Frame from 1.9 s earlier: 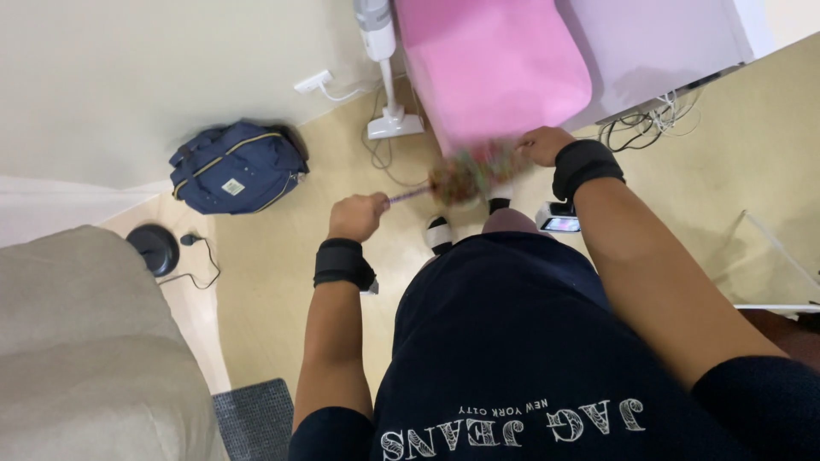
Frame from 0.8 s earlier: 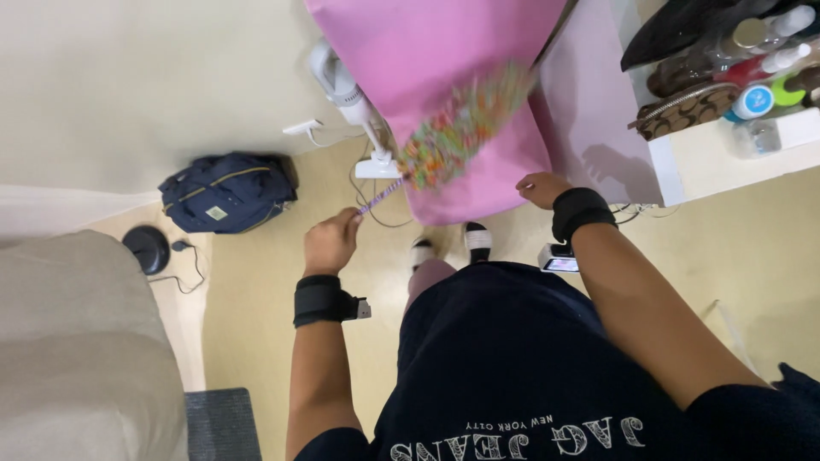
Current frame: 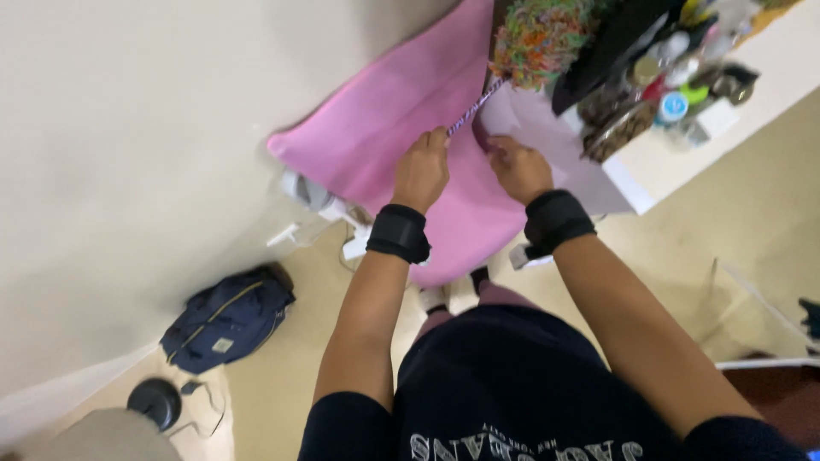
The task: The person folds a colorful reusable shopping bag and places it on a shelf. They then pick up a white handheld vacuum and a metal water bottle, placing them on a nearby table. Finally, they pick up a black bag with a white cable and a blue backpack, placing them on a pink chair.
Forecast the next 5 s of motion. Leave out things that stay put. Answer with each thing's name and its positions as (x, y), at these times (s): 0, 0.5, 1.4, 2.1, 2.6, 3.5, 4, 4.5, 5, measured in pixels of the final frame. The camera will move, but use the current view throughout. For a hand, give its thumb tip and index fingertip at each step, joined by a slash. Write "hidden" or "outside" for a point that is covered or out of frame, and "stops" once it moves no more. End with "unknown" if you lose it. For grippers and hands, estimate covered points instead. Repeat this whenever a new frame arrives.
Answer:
multicolored feather duster with purple handle: (538, 46) outside outside (226, 202) stops
navy blue backpack: (228, 320) (228, 320) (228, 320) (228, 320) (228, 320) (228, 320) (228, 320) (221, 341) (222, 328)
left hand: (445, 141)/(444, 134) (469, 90)/(472, 83) (448, 79)/(451, 51) (404, 124)/(397, 94) (300, 331)/(293, 329) (236, 445)/(219, 445) (214, 404)/(200, 402) (196, 359)/(180, 355) (199, 346)/(200, 338)
right hand: (494, 154)/(494, 139) (483, 145)/(481, 129) (477, 148)/(470, 127) (447, 171)/(442, 149) (372, 251)/(369, 243) (246, 374)/(221, 339) (229, 358)/(218, 332) (192, 354)/(193, 329) (210, 341)/(200, 326)

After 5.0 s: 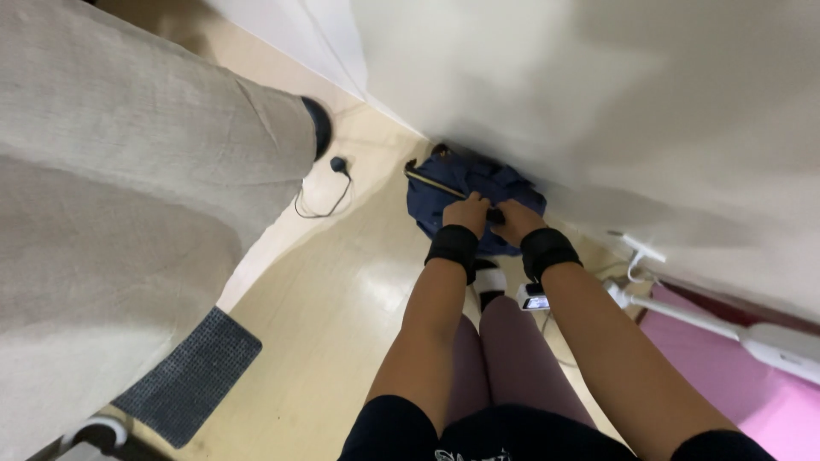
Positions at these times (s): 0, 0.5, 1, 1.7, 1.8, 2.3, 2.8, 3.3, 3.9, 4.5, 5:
navy blue backpack: (474, 199) (470, 259) (486, 320) (555, 373) (585, 389) (731, 438) outside outside outside outside outside
left hand: (480, 214)/(484, 207) (472, 293)/(471, 295) (484, 369)/(481, 360) (561, 403)/(575, 384) (601, 420)/(612, 400) outside outside outside outside (806, 397)/outside (798, 335)/outside
right hand: (495, 229)/(500, 201) (493, 306)/(483, 284) (514, 384)/(507, 362) (587, 427)/(598, 412) (640, 440)/(645, 422) outside outside outside outside outside outside

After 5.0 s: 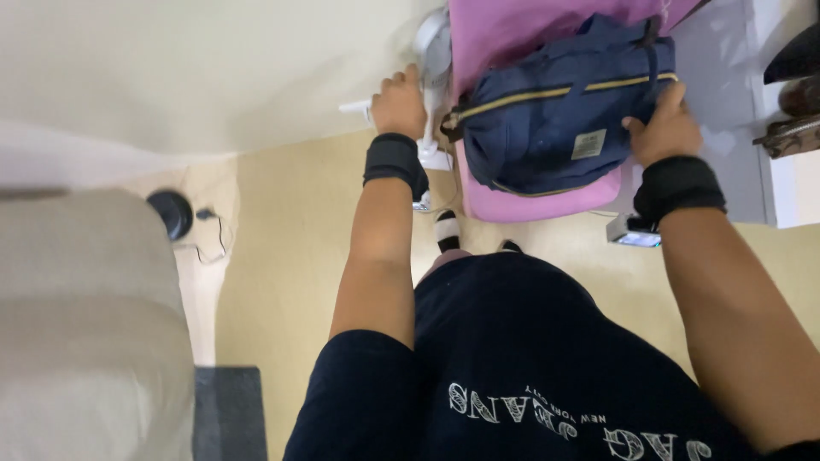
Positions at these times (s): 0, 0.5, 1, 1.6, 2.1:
navy blue backpack: (564, 113) (565, 136) (573, 148) stops
white stick vacuum cleaner: (434, 67) (437, 75) (427, 85) (390, 144) (325, 190)
left hand: (419, 102)/(413, 73) (430, 74)/(415, 43) (420, 90)/(405, 70) (383, 149)/(363, 140) (314, 199)/(293, 198)
right hand: (623, 123)/(667, 95) (609, 160)/(649, 149) (546, 179)/(561, 182) (536, 224)/(549, 232) (466, 222)/(465, 217)

